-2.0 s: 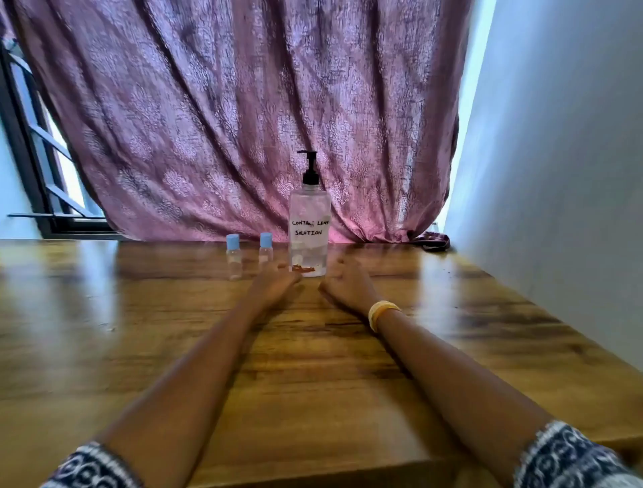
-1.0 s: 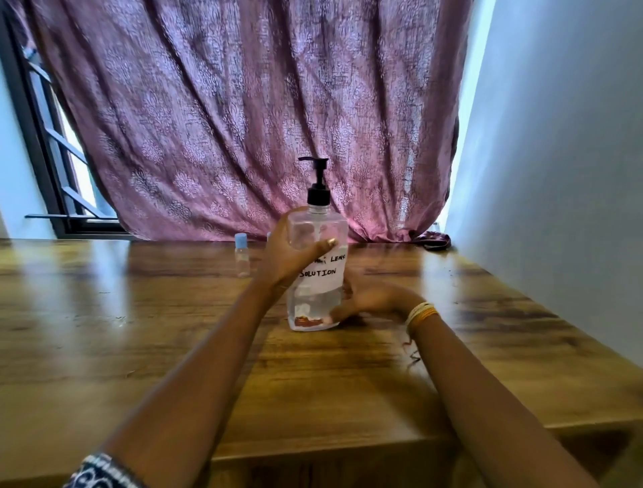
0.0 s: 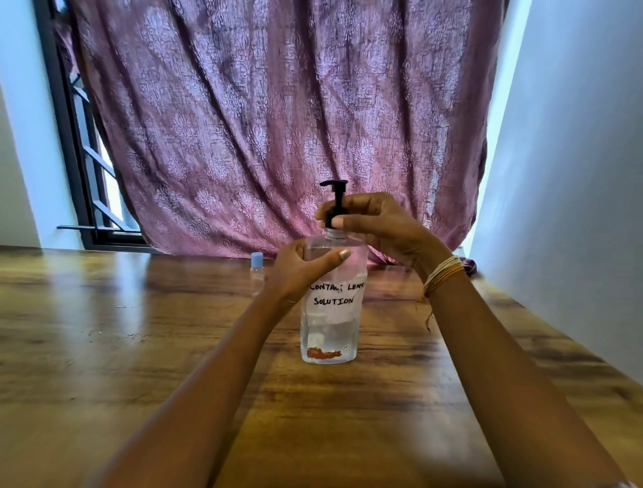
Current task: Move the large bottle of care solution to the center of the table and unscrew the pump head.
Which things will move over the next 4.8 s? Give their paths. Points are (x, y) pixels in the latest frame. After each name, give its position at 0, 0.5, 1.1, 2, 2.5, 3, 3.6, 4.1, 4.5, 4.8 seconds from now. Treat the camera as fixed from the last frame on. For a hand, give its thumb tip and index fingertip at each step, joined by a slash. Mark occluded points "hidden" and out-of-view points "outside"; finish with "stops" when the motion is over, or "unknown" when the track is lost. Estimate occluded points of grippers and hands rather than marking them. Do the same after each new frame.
black pump head with tube: (338, 205) (340, 202) (340, 200) (341, 204) (339, 201) (344, 199) (391, 108) (443, 60) (439, 133) (439, 247)
left hand: (348, 252)/(347, 243) (349, 253)/(348, 247) (349, 252)/(350, 247) (349, 255)/(347, 249) (348, 253)/(347, 246) (352, 254)/(339, 233) stops
right hand: (332, 227)/(323, 214) (328, 225)/(332, 202) (331, 221)/(337, 197) (336, 217)/(338, 188) (327, 220)/(334, 197) (330, 218)/(332, 208) (379, 117)/(377, 118) (434, 52)/(436, 56) (428, 133)/(435, 137) (420, 248)/(438, 239)

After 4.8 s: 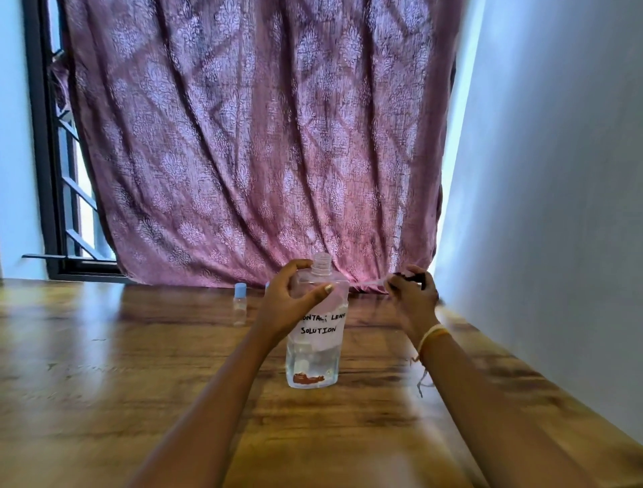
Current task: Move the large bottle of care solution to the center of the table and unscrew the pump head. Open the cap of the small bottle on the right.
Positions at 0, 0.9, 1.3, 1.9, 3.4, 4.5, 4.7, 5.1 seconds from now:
large clear labeled solution bottle: (316, 328) (316, 326) (345, 312) (359, 302) stops
black pump head with tube: (405, 279) (394, 336) stops
small clear bottle: hidden (271, 309) (271, 309) (271, 309) (293, 344) (292, 350) stops
small light blue cap: hidden (272, 290) (272, 290) (272, 290) (294, 322) stops
left hand: (331, 286)/(318, 267) (309, 364)/(315, 342) (331, 350)/(327, 324) (296, 349)/(294, 340) (266, 323)/(274, 319) (290, 353)/(293, 339) (297, 359)/(298, 346) (291, 362)/(297, 349)
right hand: (389, 279)/(404, 271) (330, 369)/(318, 335) (343, 356)/(344, 323) (353, 352)/(367, 316) (285, 352)/(290, 347) (287, 334)/(293, 327) (285, 331)/(297, 330) (286, 335)/(283, 327)

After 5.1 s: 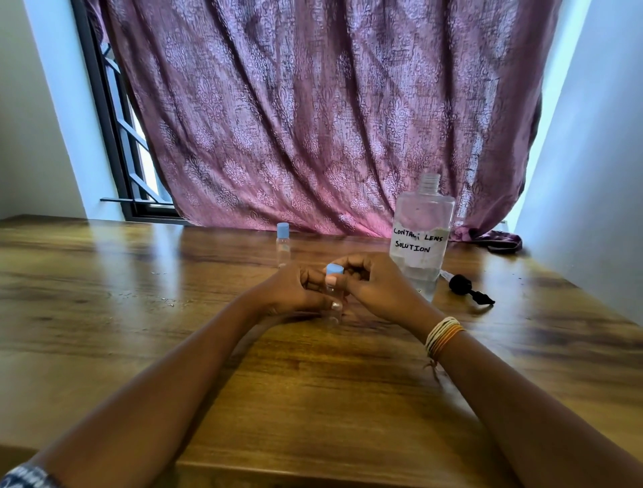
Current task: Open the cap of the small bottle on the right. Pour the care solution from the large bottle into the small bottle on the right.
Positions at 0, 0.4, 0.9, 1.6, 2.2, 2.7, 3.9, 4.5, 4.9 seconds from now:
large clear labeled solution bottle: (420, 244) (420, 244) (420, 244) (420, 244) (420, 244) (420, 244) (409, 246) (396, 240) (396, 258)
small clear bottle: (334, 300) (334, 303) (334, 302) (334, 301) (314, 285) (315, 285) (316, 285) (319, 293) (322, 300)
small light blue cap: (335, 270) (335, 274) (335, 272) (334, 271) (342, 259) (324, 262) stops
left hand: (334, 307)/(341, 294) (334, 313)/(340, 296) (334, 313)/(339, 297) (333, 313)/(338, 299) (317, 301)/(318, 286) (318, 302)/(320, 285) (322, 273)/(326, 264) (324, 279)/(330, 273) (326, 281)/(335, 275)
right hand: (327, 278)/(324, 269) (331, 284)/(325, 257) (324, 287)/(326, 244) (327, 284)/(327, 248) (338, 263)/(336, 252) (328, 269)/(333, 255) (391, 217)/(416, 205) (361, 261)/(378, 215) (361, 280)/(364, 234)

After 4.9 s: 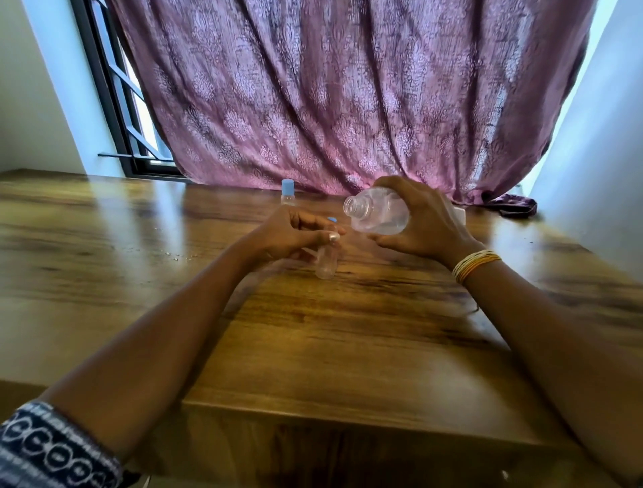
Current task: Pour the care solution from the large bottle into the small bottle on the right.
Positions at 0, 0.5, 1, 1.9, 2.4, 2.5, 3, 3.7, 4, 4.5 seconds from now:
large clear labeled solution bottle: (407, 215) (404, 213) (404, 208) (405, 203) stops
right hand: (369, 237)/(375, 189) (365, 233)/(366, 189) (366, 227)/(365, 187) (360, 221)/(365, 185) stops

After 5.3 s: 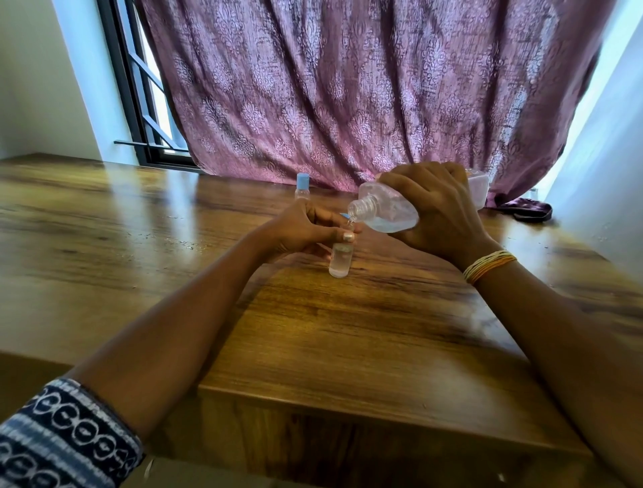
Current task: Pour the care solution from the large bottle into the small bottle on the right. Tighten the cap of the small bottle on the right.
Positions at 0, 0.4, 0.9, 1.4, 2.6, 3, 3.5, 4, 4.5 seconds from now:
large clear labeled solution bottle: (422, 200) (422, 200) (422, 201) (421, 201) (427, 203) (434, 206) (432, 201) (434, 196) (437, 192)
right hand: (376, 216)/(384, 179) (376, 217)/(384, 180) (374, 217)/(383, 180) (373, 217)/(382, 181) (407, 181)/(438, 152) (423, 189)/(440, 164) (423, 257)/(417, 219) (434, 258)/(444, 246) (351, 234)/(360, 229)

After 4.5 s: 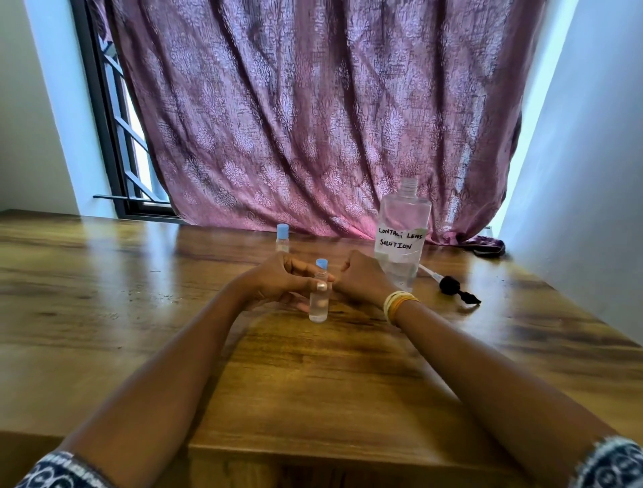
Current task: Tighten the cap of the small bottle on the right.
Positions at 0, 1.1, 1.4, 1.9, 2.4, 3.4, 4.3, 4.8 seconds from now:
small light blue cap: (321, 264) (337, 265) (320, 268) stops
left hand: (327, 290)/(333, 280) (324, 290)/(332, 285) (317, 298)/(327, 289) (320, 299)/(327, 292) (320, 303)/(327, 293) (318, 304)/(325, 294) (318, 305)/(327, 289) (312, 318)/(319, 298)
right hand: (331, 279)/(338, 275) (334, 279)/(326, 262) (319, 279)/(312, 258) (303, 285)/(320, 264) (310, 279)/(312, 261) (314, 282)/(314, 237) (317, 280)/(314, 258) (313, 307)/(315, 277)

